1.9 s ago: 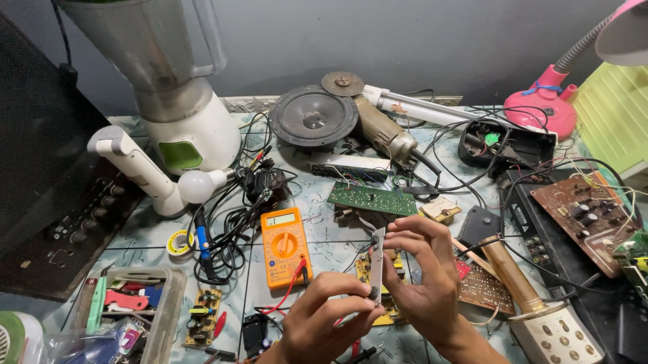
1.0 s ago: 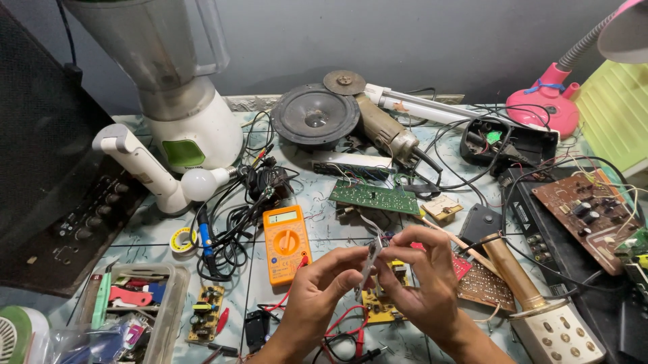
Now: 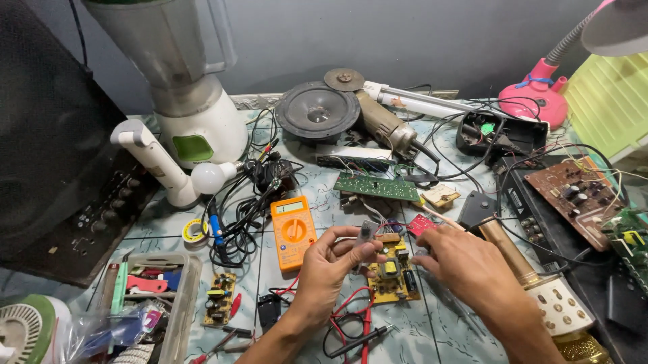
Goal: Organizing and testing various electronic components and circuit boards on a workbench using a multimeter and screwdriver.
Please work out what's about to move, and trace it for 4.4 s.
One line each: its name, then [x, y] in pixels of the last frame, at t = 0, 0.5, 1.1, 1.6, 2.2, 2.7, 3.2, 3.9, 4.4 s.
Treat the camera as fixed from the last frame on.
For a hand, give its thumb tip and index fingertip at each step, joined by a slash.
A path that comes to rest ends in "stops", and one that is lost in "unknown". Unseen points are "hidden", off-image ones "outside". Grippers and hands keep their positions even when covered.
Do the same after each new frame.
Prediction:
small metal heatsink with transistors: [366, 243] [359, 247] [357, 248] [353, 243] [350, 240] [350, 239] [349, 240] [350, 242] [344, 237]
clear-handled screwdriver: hidden hidden [399, 221] [398, 231] [392, 241] [388, 240] [391, 238] [390, 239] [384, 243]
left hand: [372, 246]/[363, 238] [364, 246]/[354, 238] [355, 239]/[359, 231] [351, 237]/[355, 230] [348, 235]/[352, 228] [346, 234]/[350, 229] [346, 233]/[349, 228] [347, 233]/[350, 230] [340, 231]/[342, 228]
right hand: [414, 263]/[422, 245] [407, 265]/[417, 255] [407, 204]/[402, 181] [425, 242]/[432, 224] [416, 258]/[435, 240] [407, 257]/[425, 241] [410, 249]/[432, 240] [408, 252]/[431, 240] [402, 256]/[429, 249]

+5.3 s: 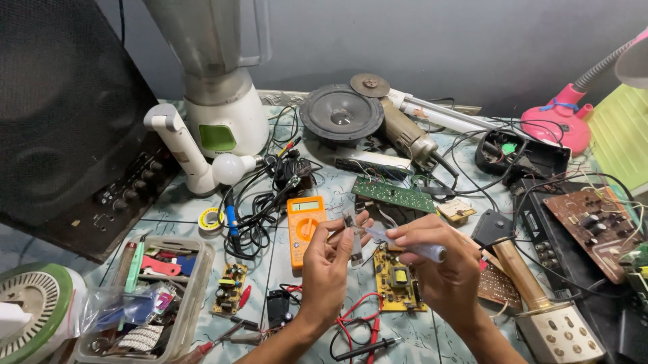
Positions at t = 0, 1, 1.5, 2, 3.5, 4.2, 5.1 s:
small metal heatsink with transistors: [353, 238] [344, 221] [342, 217] [340, 215] [342, 221] stops
clear-handled screwdriver: [399, 243] [406, 222] stops
left hand: [352, 231]/[355, 227] [343, 226]/[342, 203] stops
right hand: [398, 251]/[398, 246] [415, 227]/[405, 227] [415, 229]/[404, 232] [414, 229]/[403, 219] stops

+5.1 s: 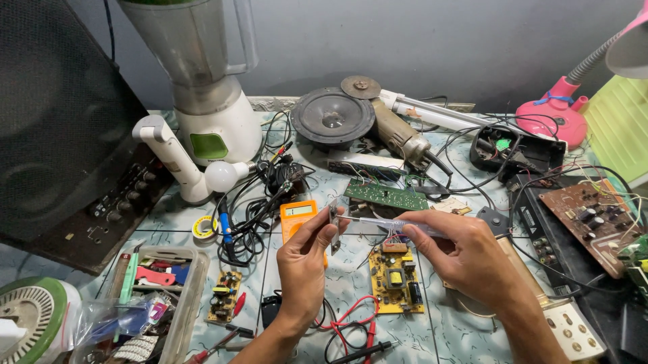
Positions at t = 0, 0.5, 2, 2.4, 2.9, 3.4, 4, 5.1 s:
small metal heatsink with transistors: [334, 225] [335, 226] [343, 230] [344, 231] [345, 232] [346, 233] stops
left hand: [333, 229]/[329, 206] [335, 231]/[331, 210] [349, 235]/[340, 219] [349, 234]/[341, 220] [350, 233]/[344, 219] stops
right hand: [408, 232]/[399, 222] [408, 233]/[396, 220] [398, 230]/[392, 215] [397, 233]/[394, 220] [396, 231]/[392, 220] [394, 230]/[389, 221] [401, 229]/[388, 213] [384, 235]/[382, 225]

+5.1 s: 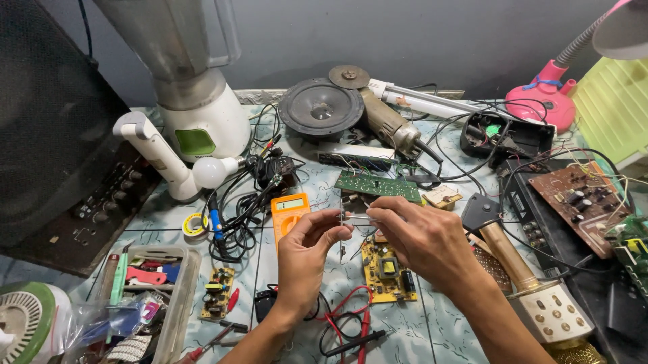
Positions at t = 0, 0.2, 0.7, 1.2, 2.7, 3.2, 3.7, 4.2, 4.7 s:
left hand: [345, 228]/[340, 211] [348, 232]/[343, 212] [348, 230]/[343, 213] [349, 231]/[344, 214] [343, 224]/[344, 208] [342, 225]/[345, 209] [347, 228]/[347, 212] [354, 234]/[352, 214] [353, 234]/[353, 214]
right hand: [375, 226]/[373, 216] [384, 217]/[377, 214] [373, 221]/[371, 214] [375, 226]/[375, 213] [377, 219]/[376, 216] [391, 214]/[372, 212] [378, 222]/[377, 219] [374, 223]/[373, 219] [369, 225]/[371, 222]

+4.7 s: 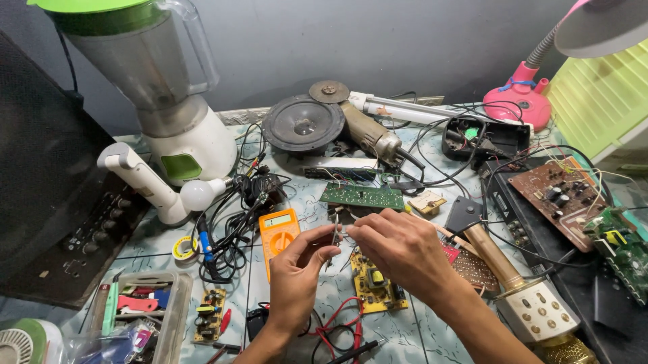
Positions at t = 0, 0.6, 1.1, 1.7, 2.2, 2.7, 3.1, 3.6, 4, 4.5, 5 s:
small metal heatsink with transistors: [333, 241] [333, 245] [331, 249] [331, 252] [328, 251] [331, 250] [332, 250] [326, 252] stops
clear-handled screwdriver: [348, 234] [347, 235] [344, 238] [343, 240] [340, 243] [341, 239] [340, 241] [336, 247] stops
left hand: [337, 247]/[336, 227] [328, 239]/[335, 229] [327, 239]/[331, 238] [316, 235]/[330, 250] [321, 238]/[332, 245] [322, 239]/[329, 237] [322, 237]/[331, 245] [319, 237]/[335, 251] [313, 235]/[334, 253] [319, 238]/[329, 260] [318, 237]/[329, 244]
right hand: [351, 237]/[352, 234] [353, 238]/[351, 235] [348, 238]/[348, 239] [349, 237]/[350, 243] [345, 243]/[345, 245] [346, 239]/[348, 242] [348, 239]/[343, 239] [346, 248]/[339, 244] stops

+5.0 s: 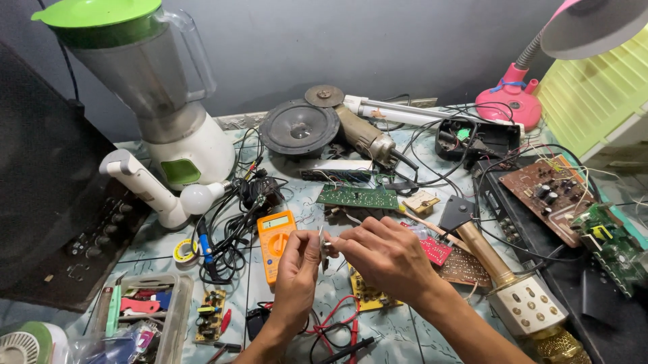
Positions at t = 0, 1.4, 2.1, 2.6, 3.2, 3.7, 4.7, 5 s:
left hand: [315, 237]/[326, 244] [319, 240]/[336, 250] [327, 244]/[337, 254] [320, 243]/[329, 248] [321, 243]/[333, 255] [324, 244]/[328, 244] [321, 248]/[328, 258] [319, 248]/[329, 261]

